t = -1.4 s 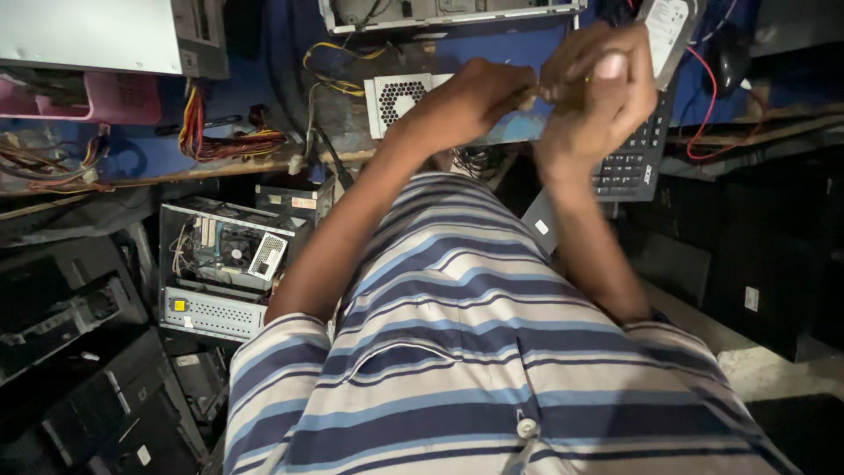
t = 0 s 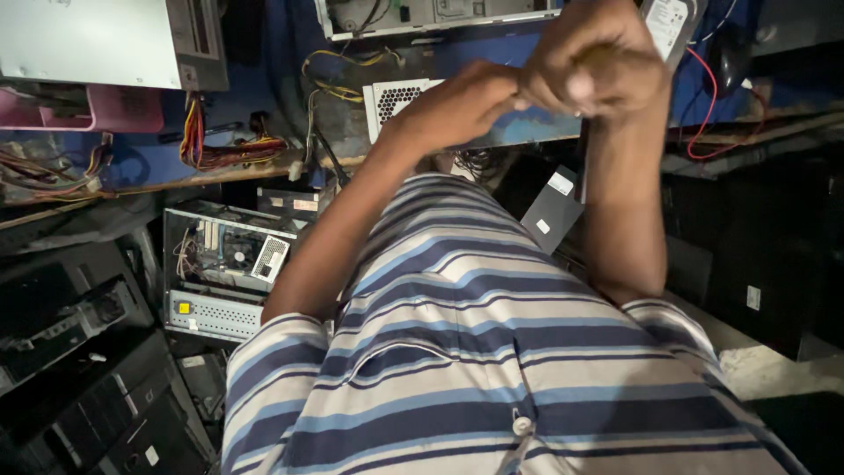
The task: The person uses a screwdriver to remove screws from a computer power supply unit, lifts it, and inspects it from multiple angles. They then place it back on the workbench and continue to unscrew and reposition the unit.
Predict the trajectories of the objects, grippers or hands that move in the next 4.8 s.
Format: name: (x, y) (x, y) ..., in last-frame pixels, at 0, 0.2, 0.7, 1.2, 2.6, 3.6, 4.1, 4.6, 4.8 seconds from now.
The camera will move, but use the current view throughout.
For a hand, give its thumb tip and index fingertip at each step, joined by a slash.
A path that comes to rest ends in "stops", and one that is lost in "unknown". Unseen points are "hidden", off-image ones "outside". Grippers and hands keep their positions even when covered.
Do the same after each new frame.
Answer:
silver power supply unit: (415, 111) (418, 94) (417, 90) (426, 98) (429, 104) (432, 101) (436, 84) (474, 92) (454, 101)
yellow screwdriver: (588, 66) (538, 92) (562, 91) (631, 154) (568, 168) (593, 56) outside stops
left hand: (525, 105)/(536, 98) (525, 105)/(528, 96) (498, 123)/(504, 80) (432, 126)/(446, 80) (394, 135)/(382, 72) (405, 134)/(384, 70) (421, 120)/(404, 60) (459, 134)/(438, 76) (461, 78)/(437, 46)
right hand: (574, 73)/(580, 99) (588, 38)/(576, 92) (655, 36)/(609, 74) (751, 126)/(708, 148) (461, 145)/(484, 86) (779, 35)/(805, 33) (624, 74)/(627, 72) (482, 84)/(510, 75) (470, 90)/(483, 77)

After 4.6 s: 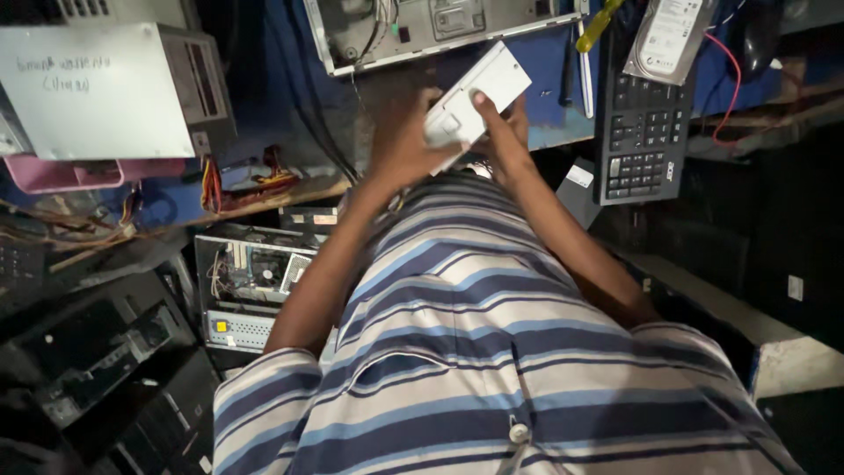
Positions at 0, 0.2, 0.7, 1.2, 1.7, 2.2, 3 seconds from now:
silver power supply unit: (472, 106) (453, 116) (450, 123) (449, 126) (445, 125) (449, 124) (453, 111)
left hand: (461, 149)/(434, 95) (456, 94)/(432, 64) (449, 117)/(435, 66) (432, 124)/(434, 80) (436, 123)/(435, 77) (442, 119)/(431, 85) (439, 156)/(433, 99)
right hand: (478, 97)/(508, 82) (468, 105)/(480, 88) (456, 101)/(459, 96) (460, 110)/(484, 72) (441, 106)/(486, 64) (447, 101)/(491, 66) (465, 105)/(494, 93)

